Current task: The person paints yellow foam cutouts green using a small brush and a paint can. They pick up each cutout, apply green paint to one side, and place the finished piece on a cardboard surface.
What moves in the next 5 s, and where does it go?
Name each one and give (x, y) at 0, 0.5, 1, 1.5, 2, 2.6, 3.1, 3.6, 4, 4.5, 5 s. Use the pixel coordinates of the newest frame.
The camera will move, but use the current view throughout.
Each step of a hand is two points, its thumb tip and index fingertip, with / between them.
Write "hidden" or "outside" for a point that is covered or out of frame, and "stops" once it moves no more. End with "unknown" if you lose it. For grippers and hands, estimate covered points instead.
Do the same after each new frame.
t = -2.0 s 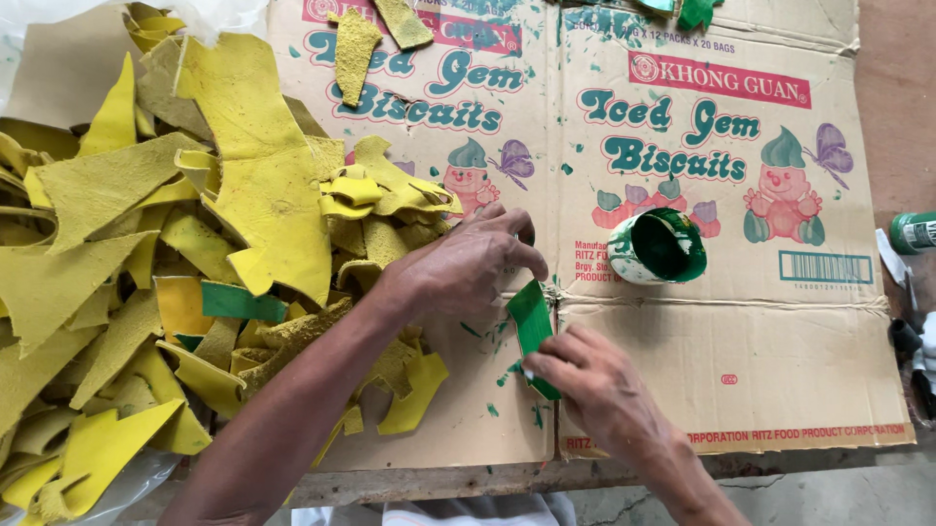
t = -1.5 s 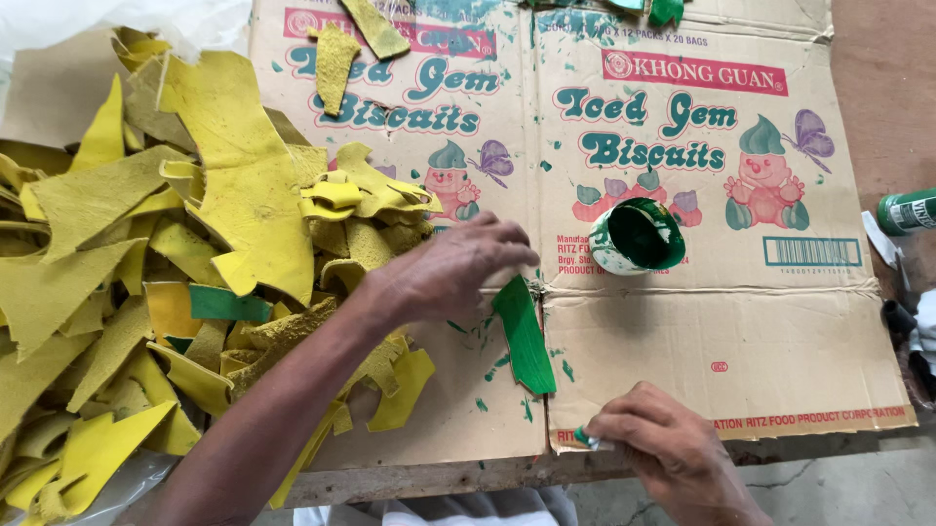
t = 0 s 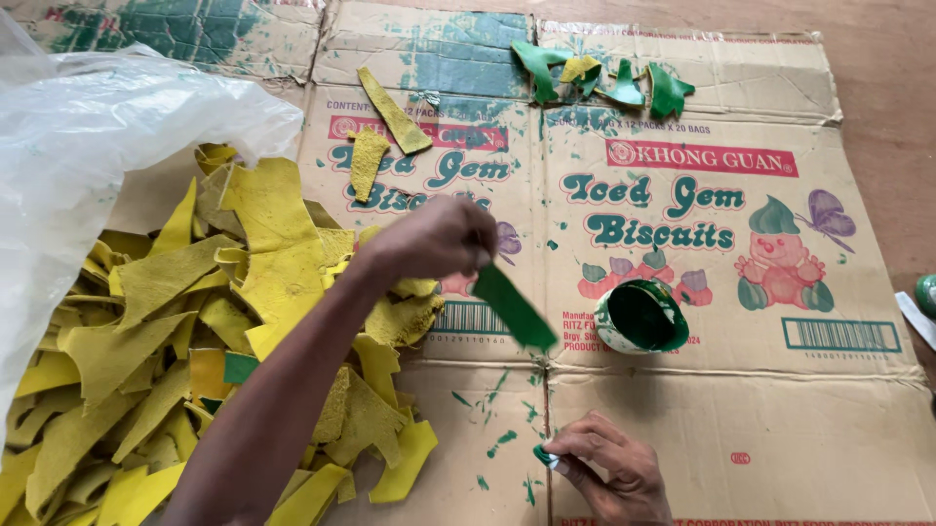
broad green-painted foam cutout: (515, 307) (469, 61) (482, 84) stops
long narrow foam strip: (393, 113) (393, 113) (393, 113) (374, 93) (376, 105) (518, 356) (509, 351) (498, 352) (486, 353) stops
small paint applicator: (546, 456) (511, 367) (511, 367) (508, 366) (565, 393) (646, 301) (642, 300) (544, 321) (486, 292) (486, 329) (504, 400)
left hand: (476, 261)/(487, 260) (428, 87)/(434, 87) (487, 92)/(491, 93) (409, 129)/(399, 123) (375, 137)/(368, 117) (513, 370)/(518, 322) (515, 420)/(493, 349) (514, 432)/(512, 383) (494, 438)/(499, 393) (492, 443)/(494, 398) (498, 434)/(490, 406)
right hand: (553, 462)/(549, 444) (516, 373)/(514, 360) (513, 371)/(512, 355) (517, 371)/(515, 359) (569, 398)/(564, 380) (656, 299)/(646, 287) (657, 303)/(648, 294) (559, 322)/(551, 308) (498, 291)/(487, 280) (500, 332)/(486, 321) (533, 414)/(505, 390)

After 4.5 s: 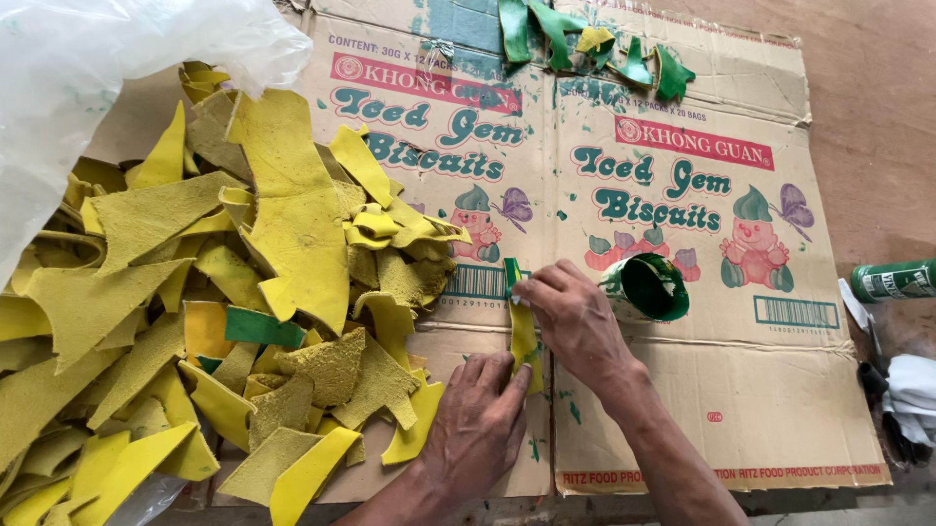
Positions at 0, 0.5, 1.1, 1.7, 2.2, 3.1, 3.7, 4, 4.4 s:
long narrow foam strip: (522, 326) (529, 323) (533, 328) (526, 330) (527, 331) (530, 329) (539, 341) stops
small paint applicator: (516, 297) (531, 368) (561, 368) (512, 281) (521, 268) (527, 310) (521, 281) (546, 282) (520, 278)
left hand: (519, 410)/(523, 367) (529, 402)/(524, 375) (482, 256)/(496, 250) (526, 413)/(514, 387) (528, 415)/(520, 381) (530, 412)/(518, 387) (531, 417)/(520, 390) (531, 416)/(520, 391) (534, 419)/(525, 372)
right hand: (530, 301)/(518, 288) (558, 383)/(534, 359) (576, 378)/(560, 361) (522, 285)/(516, 276) (531, 270)/(524, 258) (532, 312)/(531, 302) (526, 283)/(521, 271) (555, 289)/(548, 274) (527, 280)/(521, 270)

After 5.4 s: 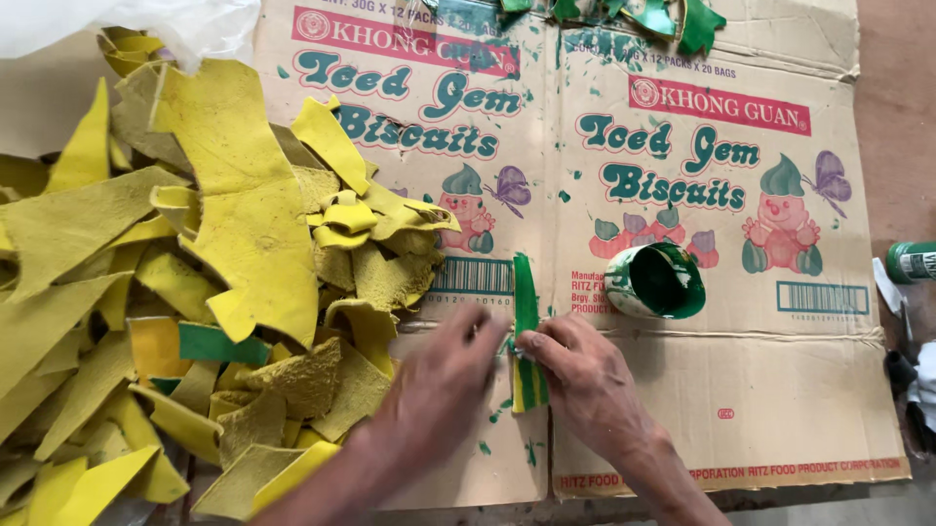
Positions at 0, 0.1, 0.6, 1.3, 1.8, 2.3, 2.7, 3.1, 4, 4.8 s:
small paint applicator: (519, 349) (518, 350) (516, 350) (523, 394) (542, 392) (539, 423) (520, 349) (541, 338) (506, 397) (519, 368)
left hand: (489, 369)/(505, 323) (469, 303)/(506, 268) (502, 262)/(528, 256) (502, 272)/(522, 257) (500, 272)/(524, 257) (502, 268)/(523, 259) (501, 266)/(522, 258) (502, 268)/(523, 261) (502, 269)/(523, 260) (495, 260)/(519, 255)
right hand: (538, 362)/(522, 336) (537, 360)/(521, 336) (535, 360)/(519, 336) (550, 416)/(527, 381) (556, 400)/(537, 379) (571, 425)/(541, 401) (543, 362)/(521, 339) (558, 353)/(546, 337) (533, 401)/(509, 381) (547, 375)/(520, 358)

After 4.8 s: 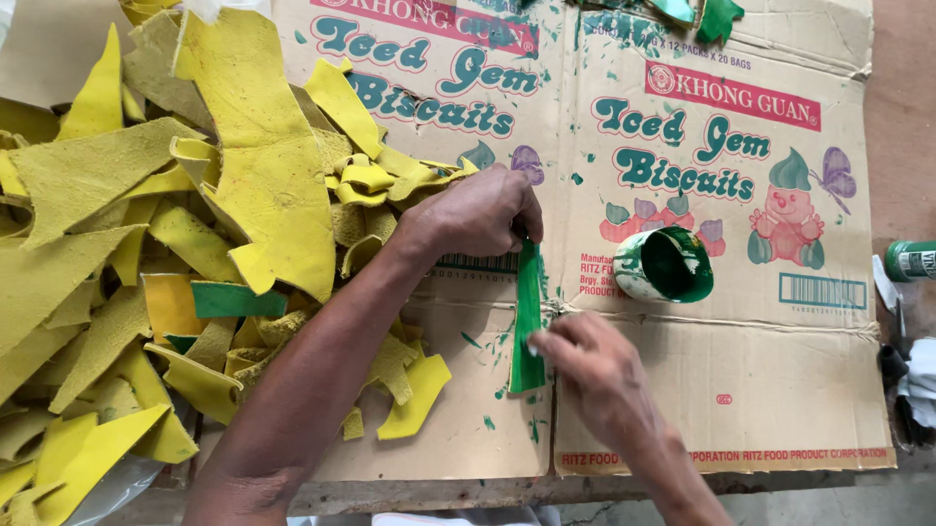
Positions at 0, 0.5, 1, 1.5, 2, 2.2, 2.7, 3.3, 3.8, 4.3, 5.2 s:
long narrow foam strip: (528, 316) (530, 323) (531, 320) (532, 312) (532, 143) (541, 45) outside outside outside stops
short tapered foam cutout: (344, 107) (344, 107) (344, 107) (344, 107) (344, 107) (344, 107) hidden hidden hidden (553, 233) (527, 301)
small paint applicator: (532, 348) (535, 268) (523, 409) (549, 436) (544, 346) (542, 313) (520, 274) (538, 277) (560, 328) (605, 318) (532, 272)
left hand: (511, 241)/(536, 237) (512, 246)/(538, 238) (514, 244)/(538, 236) (518, 237)/(544, 233) (544, 46)/(579, 59) outside outside outside (428, 13)/(417, 23) (540, 183)/(558, 176) (514, 377)/(530, 339)
right hand: (560, 356)/(534, 338) (552, 280)/(541, 264) (554, 421)/(529, 396) (573, 443)/(556, 427) (552, 348)/(559, 338) (542, 311)/(553, 300) (529, 284)/(528, 264) (547, 289)/(554, 271) (565, 335)/(571, 316) (611, 328)/(622, 308) (546, 291)/(537, 270)

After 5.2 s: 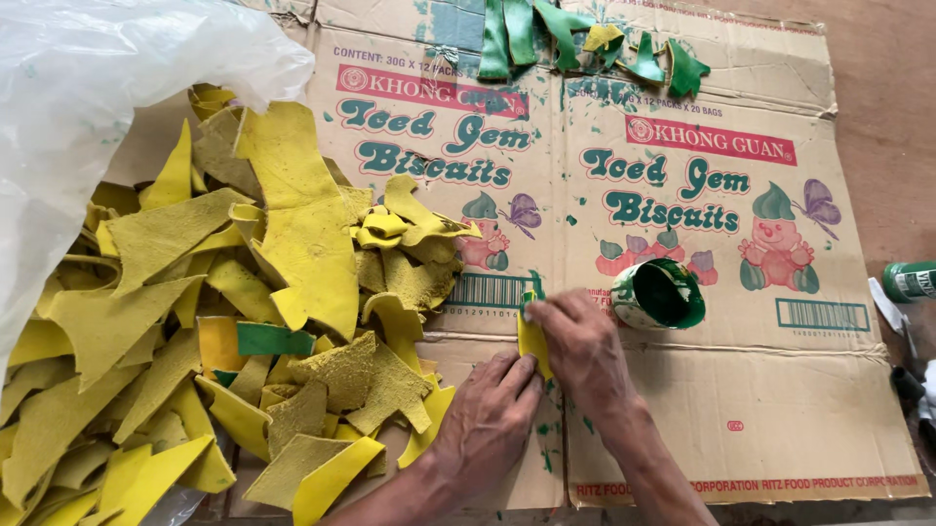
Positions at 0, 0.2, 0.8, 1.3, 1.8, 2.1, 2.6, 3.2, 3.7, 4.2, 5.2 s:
small paint applicator: (528, 311) (543, 316) (538, 330) (556, 327) (528, 338) (529, 351) (536, 348) (525, 381) (539, 353) (546, 372) (560, 343)
left hand: (522, 412)/(534, 374) (522, 417)/(532, 373) (518, 416)/(533, 366) (526, 419)/(534, 374) (528, 419)/(529, 386) (511, 313)/(536, 304) (523, 301)/(536, 299) stops
right hand: (543, 327)/(532, 308) (553, 325)/(543, 311) (554, 331)/(544, 319) (562, 332)/(555, 320) (542, 342)/(532, 327) (550, 365)/(530, 341) (548, 350)/(539, 331) (544, 393)/(525, 370) (560, 362)/(541, 346) (569, 375)/(545, 352) (569, 353)/(561, 340)

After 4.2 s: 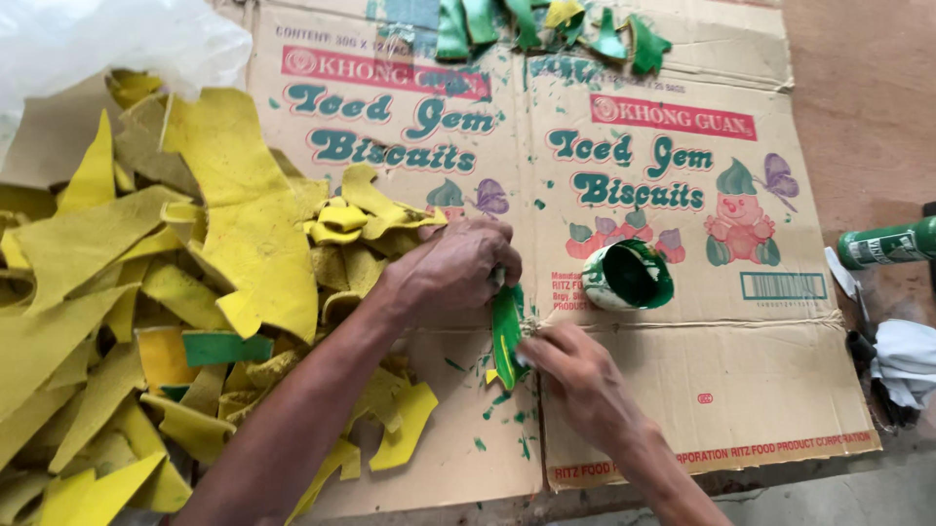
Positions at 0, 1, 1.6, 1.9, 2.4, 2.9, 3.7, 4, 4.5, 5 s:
small paint applicator: (521, 358) (535, 329) (503, 334) (500, 389) (517, 338) (525, 314) (513, 370) (527, 319) (496, 360) (508, 307)
left hand: (490, 281)/(507, 282) (491, 283)/(505, 282) (492, 281)/(508, 283) (488, 283)/(503, 285) (492, 284)/(506, 287) (477, 269)/(493, 260) (487, 390)/(474, 389) (487, 398)/(473, 392) (486, 396)/(470, 391) (475, 399)/(471, 391)
right hand: (544, 360)/(520, 338) (544, 338)/(535, 325) (512, 340)/(510, 324) (520, 383)/(507, 366) (527, 356)/(518, 341) (534, 313)/(528, 299) (528, 376)/(513, 363) (536, 327)/(528, 315) (506, 362)/(501, 347) (519, 311)/(513, 299)

